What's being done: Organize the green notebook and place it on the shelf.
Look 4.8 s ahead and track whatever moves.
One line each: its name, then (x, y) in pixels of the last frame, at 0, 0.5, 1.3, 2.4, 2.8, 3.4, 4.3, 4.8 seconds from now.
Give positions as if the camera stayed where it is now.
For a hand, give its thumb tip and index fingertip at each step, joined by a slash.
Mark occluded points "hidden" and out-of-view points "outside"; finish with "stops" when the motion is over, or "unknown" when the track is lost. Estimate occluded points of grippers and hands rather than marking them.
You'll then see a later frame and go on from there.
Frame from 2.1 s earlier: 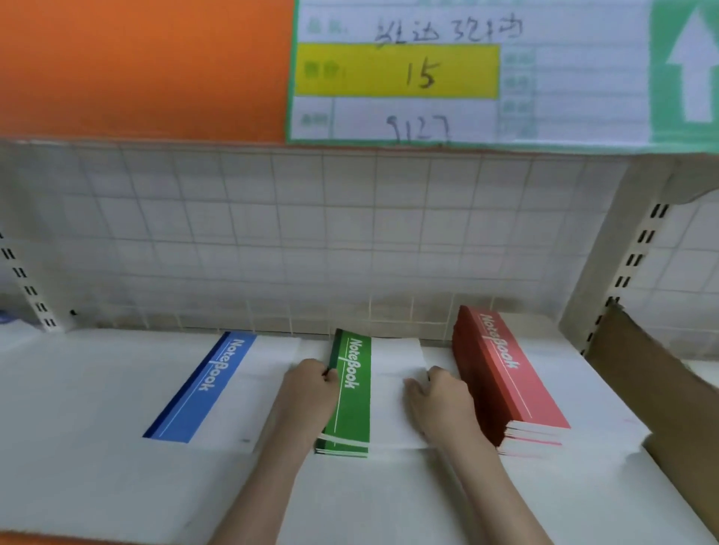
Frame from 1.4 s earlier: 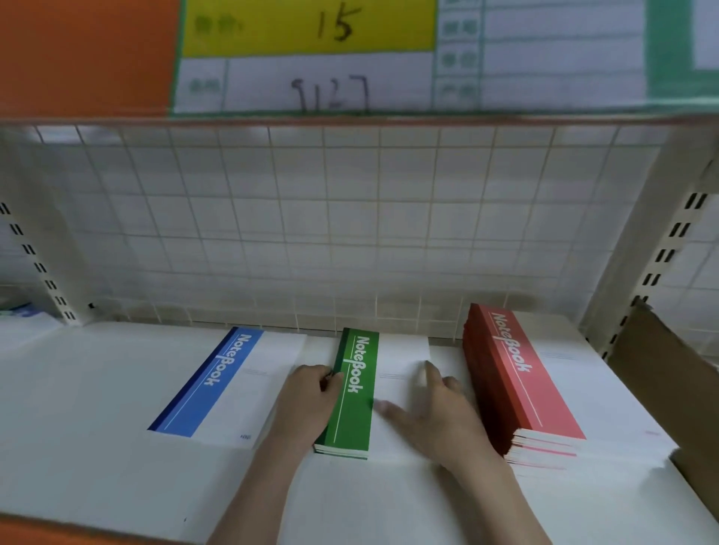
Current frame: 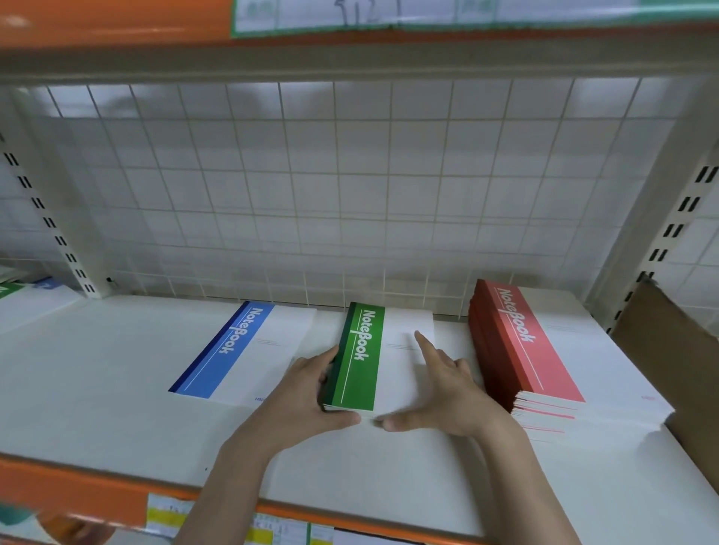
left hand: (364, 418)/(360, 342) (327, 358)/(310, 324) outside outside outside outside outside outside
right hand: (380, 423)/(417, 325) (374, 340)/(392, 317) outside/(10, 371) outside outside outside outside outside

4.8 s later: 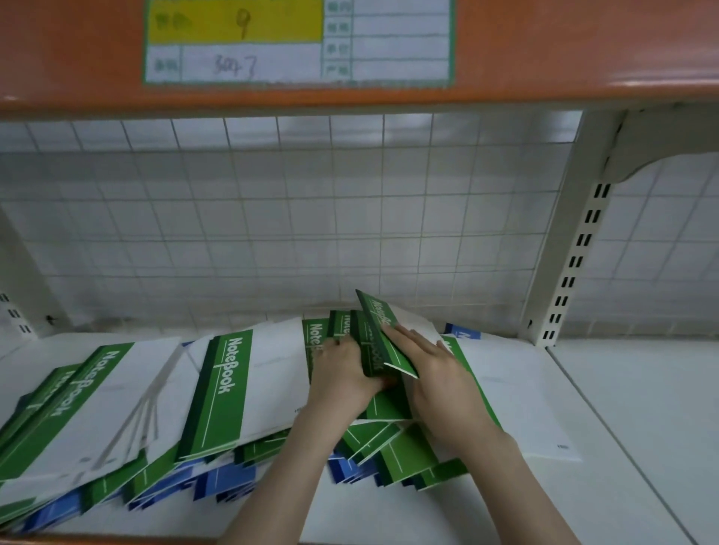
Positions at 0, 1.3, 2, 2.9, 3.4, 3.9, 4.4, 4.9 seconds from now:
green and white notebook bundle: (407, 334) (412, 333) (406, 340) (391, 348) (378, 286) (369, 308) (415, 326) (626, 356)
left hand: (396, 370)/(367, 344) (364, 319)/(374, 334) (374, 368)/(368, 357) (363, 353)/(348, 332) (330, 315)/(325, 292) (351, 323)/(340, 308) (398, 314)/(391, 303) (582, 310)/(595, 321)
right hand: (413, 367)/(383, 315) (412, 363)/(401, 313) (402, 375)/(387, 324) (421, 351)/(419, 333) (410, 311)/(407, 289) (398, 325)/(393, 310) (455, 322)/(448, 324) (714, 350)/(696, 369)

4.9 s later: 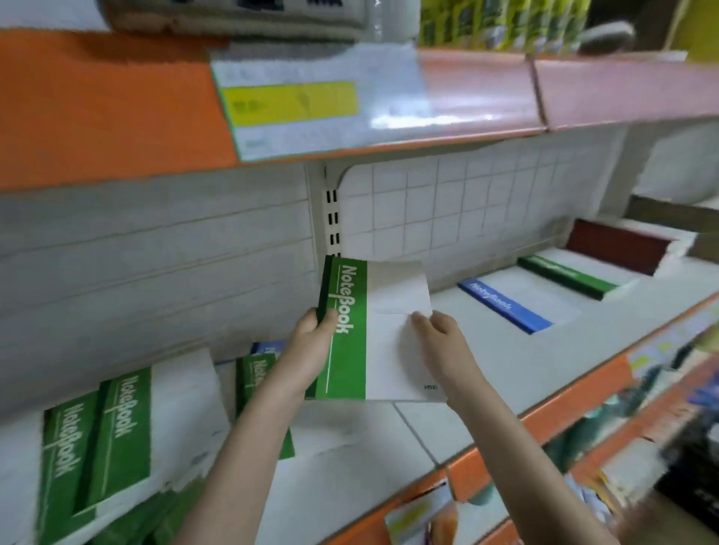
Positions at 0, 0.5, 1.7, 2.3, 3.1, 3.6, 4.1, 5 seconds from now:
green and white notebook bundle: (376, 329) (653, 345) outside (647, 245) (607, 259) (599, 262) stops
left hand: (332, 304)/(345, 310) (586, 314)/(606, 324) outside (599, 240)/(600, 244) (562, 266)/(575, 275) (557, 267)/(560, 279) (551, 271)/(556, 283) (556, 264)/(557, 271)
right hand: (418, 309)/(412, 327) (706, 340)/(709, 362) outside (658, 235)/(652, 241) (596, 250)/(601, 261) (593, 250)/(590, 255) stops

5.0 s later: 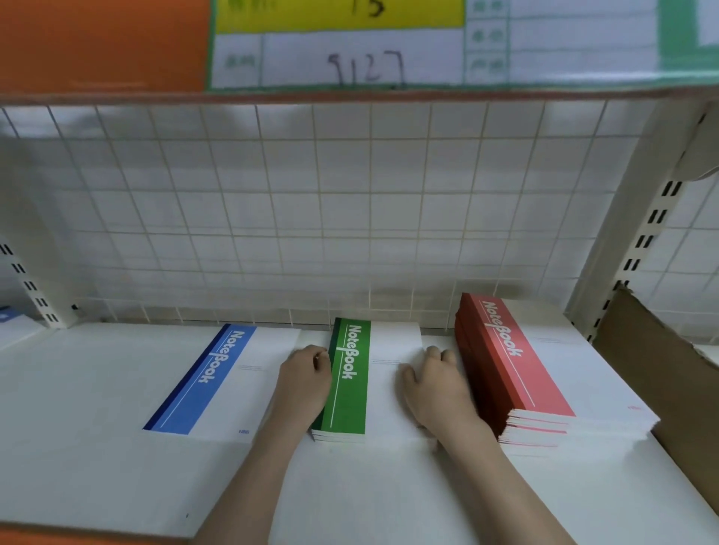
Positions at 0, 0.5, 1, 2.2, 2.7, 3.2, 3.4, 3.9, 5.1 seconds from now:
left hand: (319, 349)/(331, 361) (310, 342)/(312, 333) (110, 386)/(119, 360) outside outside outside outside outside outside
right hand: (408, 361)/(425, 356) (361, 351)/(375, 331) (147, 393)/(166, 365) outside outside outside outside outside outside

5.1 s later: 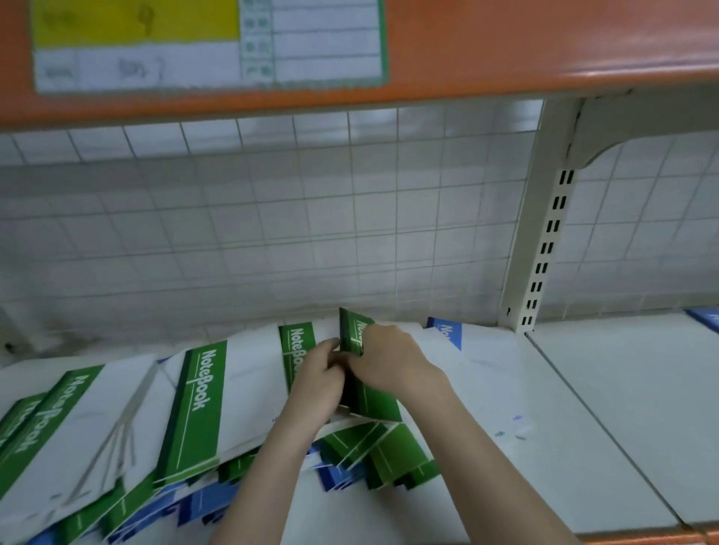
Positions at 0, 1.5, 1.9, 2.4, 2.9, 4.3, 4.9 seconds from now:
green and white notebook bundle: (393, 371) (382, 370) (379, 370) (371, 377) (353, 320) (547, 371) outside
left hand: (337, 361)/(349, 335) (331, 363)/(317, 336) (302, 358)/(307, 331) (331, 328)/(337, 347) (307, 315)/(301, 296) (507, 315)/(513, 331) outside
right hand: (341, 349)/(361, 358) (332, 344)/(341, 359) (331, 348)/(335, 362) (333, 339)/(334, 359) (384, 298)/(378, 287) (635, 350)/(613, 375) outside

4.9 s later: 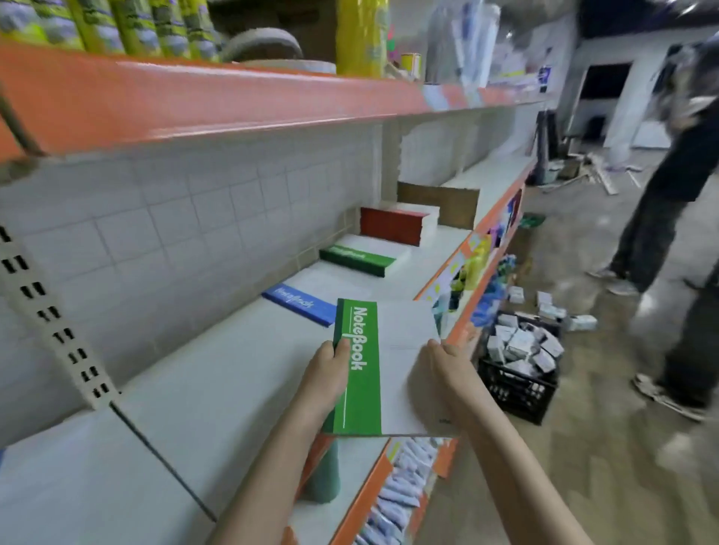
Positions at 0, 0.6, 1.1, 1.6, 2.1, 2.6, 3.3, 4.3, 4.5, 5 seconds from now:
green and white notebook bundle: (390, 367) (528, 350) (526, 292) (448, 248) (380, 248) (379, 246) (370, 251) stops
left hand: (344, 334)/(353, 353) (487, 314)/(494, 325) (494, 265)/(502, 278) (417, 233)/(428, 243) (352, 239)/(363, 244) (352, 250)/(365, 256) (346, 253)/(356, 265) (344, 247)/(340, 251) (345, 256)/(334, 256) (299, 333)/(280, 332)
right hand: (431, 344)/(422, 356) (574, 335)/(557, 341) (563, 276)/(552, 284) (468, 231)/(470, 236) (388, 229)/(389, 238) (383, 230)/(391, 236) (377, 233)/(375, 240) (371, 229)/(359, 217) (361, 242)/(346, 234) (317, 322)/(287, 311)

